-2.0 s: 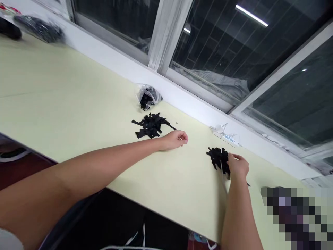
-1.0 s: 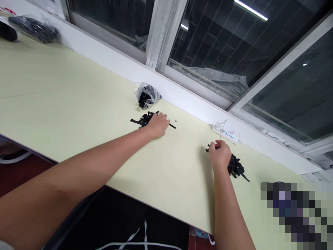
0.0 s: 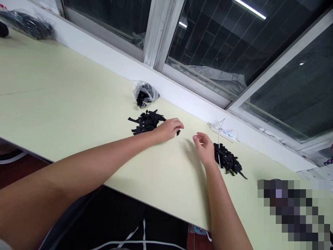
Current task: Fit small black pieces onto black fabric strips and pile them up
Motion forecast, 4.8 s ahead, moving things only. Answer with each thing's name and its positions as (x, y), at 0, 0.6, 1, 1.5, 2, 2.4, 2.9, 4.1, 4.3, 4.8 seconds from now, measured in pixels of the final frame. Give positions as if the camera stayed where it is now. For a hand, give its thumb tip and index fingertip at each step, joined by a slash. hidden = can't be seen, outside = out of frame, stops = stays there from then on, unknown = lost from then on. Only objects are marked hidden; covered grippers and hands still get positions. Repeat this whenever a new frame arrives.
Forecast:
black fabric strip: (178, 132) (183, 139) (185, 138) (184, 138) (185, 136) (187, 137) (190, 138) (184, 137) stops
left hand: (178, 128)/(184, 130) (185, 136)/(187, 135) (183, 139)/(186, 139) (182, 140)/(182, 142) (179, 137)/(181, 139) (179, 136)/(182, 138) (183, 136)/(188, 133) (180, 137)/(186, 142) (182, 139)/(187, 144) (181, 137)/(182, 140)
right hand: (194, 137)/(196, 134) (184, 139)/(185, 139) (184, 139)/(185, 139) (185, 139)/(187, 140) (189, 137)/(189, 137) (192, 136)/(191, 138) (188, 138)/(190, 137) (185, 139)/(184, 138) (185, 139)/(187, 137) (187, 139)/(188, 138)

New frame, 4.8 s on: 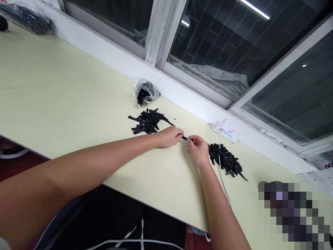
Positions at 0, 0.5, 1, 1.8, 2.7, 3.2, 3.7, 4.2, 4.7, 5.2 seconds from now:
black fabric strip: (186, 139) (182, 138) (192, 135) (192, 136) (190, 138) (187, 137) (188, 137) (190, 136) (189, 136) (189, 134)
right hand: (188, 139)/(188, 138) (187, 141)/(185, 142) (195, 136)/(195, 135) (194, 136)/(197, 135) (187, 139)/(188, 136) (186, 139)/(188, 137) (186, 138)/(189, 137) (191, 136)/(192, 135) stops

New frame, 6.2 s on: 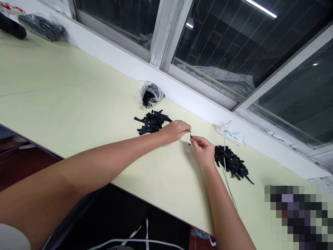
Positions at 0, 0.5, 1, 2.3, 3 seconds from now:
left hand: (188, 131)/(189, 134) (187, 131)/(188, 134) (188, 132)/(188, 135) (188, 138)/(190, 140) (188, 138)/(189, 139)
right hand: (193, 140)/(191, 138) (191, 144)/(189, 145) (191, 144)/(190, 146) (192, 138)/(195, 138) (189, 139)/(194, 138)

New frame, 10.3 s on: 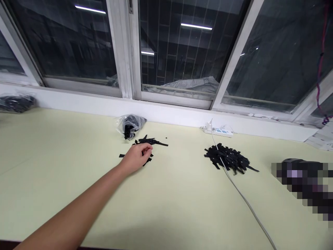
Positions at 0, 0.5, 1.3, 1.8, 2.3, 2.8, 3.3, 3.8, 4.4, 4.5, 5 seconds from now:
black fabric strip: hidden hidden hidden hidden (175, 154) (178, 155) (179, 151) (178, 151) (178, 160) (179, 161) (174, 158)
left hand: (153, 151)/(154, 152) (152, 149)/(153, 149) (144, 152)/(153, 150) (159, 142)/(160, 144) (170, 154)/(173, 153) (175, 155)/(176, 153) (166, 148)/(167, 149) (168, 149)/(169, 143) (173, 154)/(175, 155) (173, 154)/(176, 156) (172, 161)/(179, 160)

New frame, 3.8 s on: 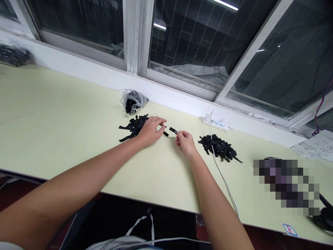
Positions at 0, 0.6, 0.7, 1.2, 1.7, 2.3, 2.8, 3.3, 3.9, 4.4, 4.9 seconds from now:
black fabric strip: (174, 131) (172, 138) (173, 139) (169, 136) (168, 136) hidden hidden (174, 138) (176, 141) (179, 141) (183, 143)
left hand: (165, 128)/(166, 123) (168, 133)/(170, 135) (168, 133)/(170, 135) (166, 139)/(172, 140) (166, 139)/(168, 144) (165, 137)/(167, 143) (168, 138)/(171, 141) (170, 138)/(170, 139) (173, 143)/(173, 146) (172, 141)/(175, 141) (174, 142)/(175, 145)
right hand: (177, 133)/(177, 136) (173, 130)/(172, 135) (172, 132)/(172, 135) (171, 138)/(170, 135) (171, 140)/(166, 136) (170, 139)/(169, 137) (171, 138)/(171, 136) (179, 140)/(176, 139) (180, 141)/(179, 142) (184, 142)/(182, 143) (220, 138)/(227, 132)

